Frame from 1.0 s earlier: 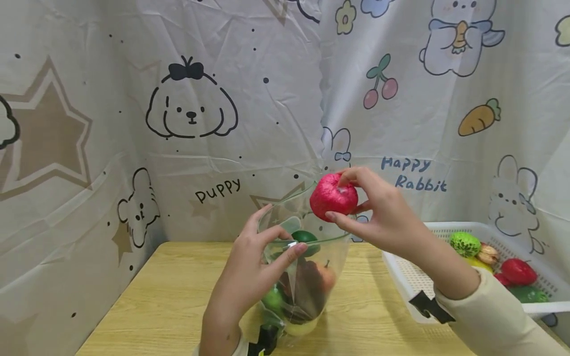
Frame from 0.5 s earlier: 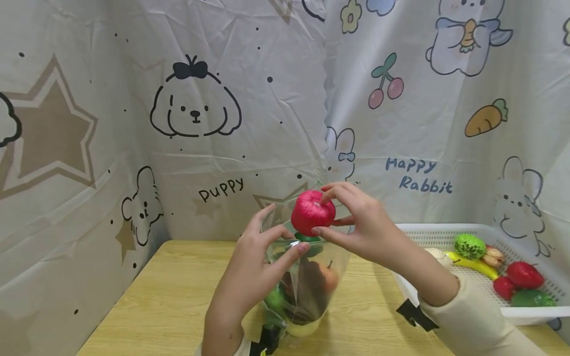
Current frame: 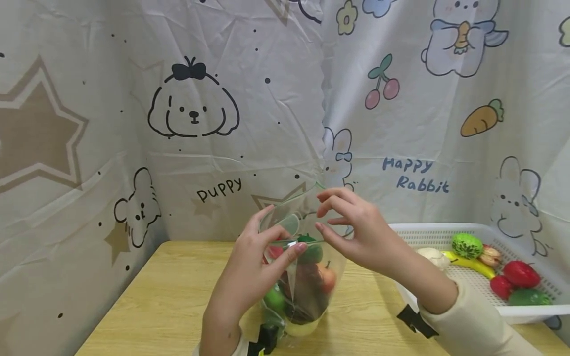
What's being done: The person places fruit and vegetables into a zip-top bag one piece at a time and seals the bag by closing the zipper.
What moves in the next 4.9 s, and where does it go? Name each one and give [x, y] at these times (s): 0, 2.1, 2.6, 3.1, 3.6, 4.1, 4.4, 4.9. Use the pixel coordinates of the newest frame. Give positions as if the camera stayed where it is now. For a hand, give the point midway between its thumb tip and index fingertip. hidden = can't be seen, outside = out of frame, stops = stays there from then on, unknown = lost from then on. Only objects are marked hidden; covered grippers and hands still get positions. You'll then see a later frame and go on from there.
dark green avocado: [529, 298] hidden [450, 292] [444, 285] [417, 235] [363, 195] [344, 199] [324, 252]

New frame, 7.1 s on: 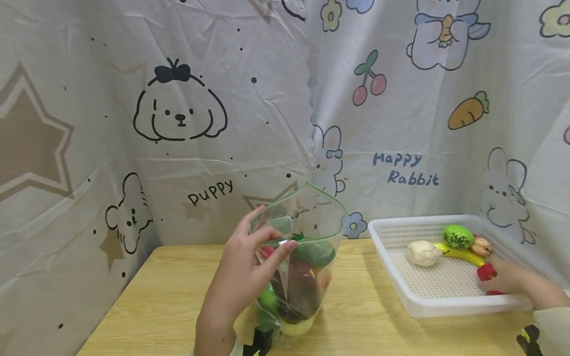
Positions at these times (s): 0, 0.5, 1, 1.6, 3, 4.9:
red pomegranate: hidden hidden hidden [426, 231] [267, 260] [267, 260]

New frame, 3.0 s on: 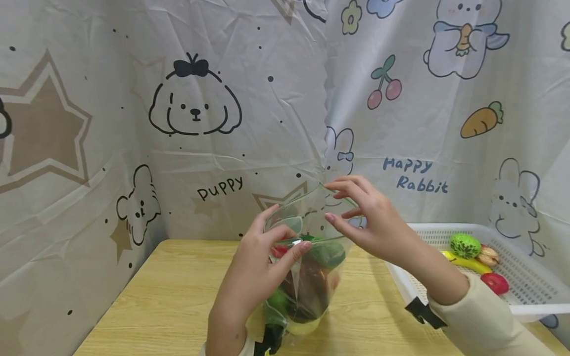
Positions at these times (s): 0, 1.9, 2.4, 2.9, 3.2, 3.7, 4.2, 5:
small red fruit: [494, 284] hidden hidden [457, 283] [451, 276] [434, 249] [394, 220] [338, 203]

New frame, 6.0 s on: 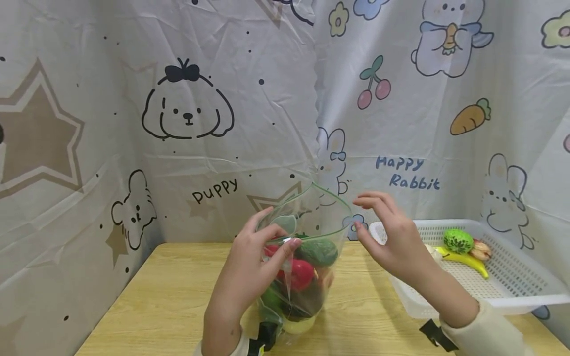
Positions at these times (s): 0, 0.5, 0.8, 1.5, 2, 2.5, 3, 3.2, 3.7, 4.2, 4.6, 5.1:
white garlic bulb: [431, 253] [431, 253] [421, 254] [413, 262] [408, 268] [414, 274] [417, 259] [415, 248] [389, 208] [336, 178] [315, 195] [294, 238]
left hand: [290, 243] [290, 240] [290, 240] [290, 240] [290, 239] [289, 241] [288, 241] [288, 239] [282, 224] [280, 222] unknown
right hand: [348, 212] [395, 217] [407, 247] unknown

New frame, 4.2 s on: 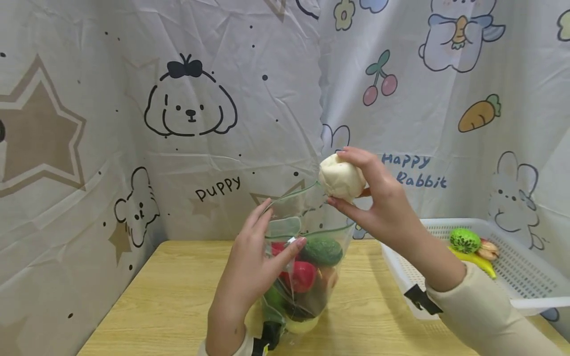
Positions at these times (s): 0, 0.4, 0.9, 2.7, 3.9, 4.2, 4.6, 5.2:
white garlic bulb: [342, 177] [320, 194] [298, 237] stops
bumpy light green fruit: [465, 240] [465, 240] [465, 240] [465, 240] [440, 226] [401, 184] [346, 184] [326, 198]
right hand: [328, 182] [307, 195] [312, 194] unknown

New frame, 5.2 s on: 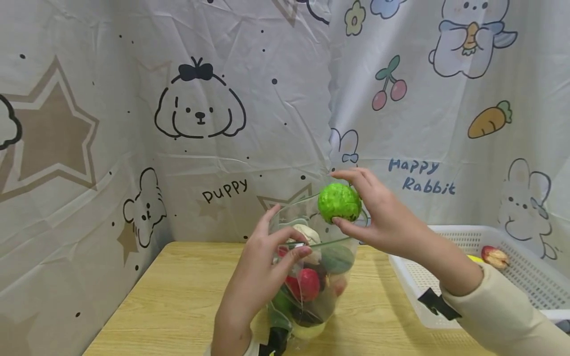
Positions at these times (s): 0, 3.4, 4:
bumpy light green fruit: [339, 204] [340, 243] [340, 243]
small red and cream apple: [495, 257] [472, 276] [438, 239]
right hand: [326, 197] [444, 267] [415, 235]

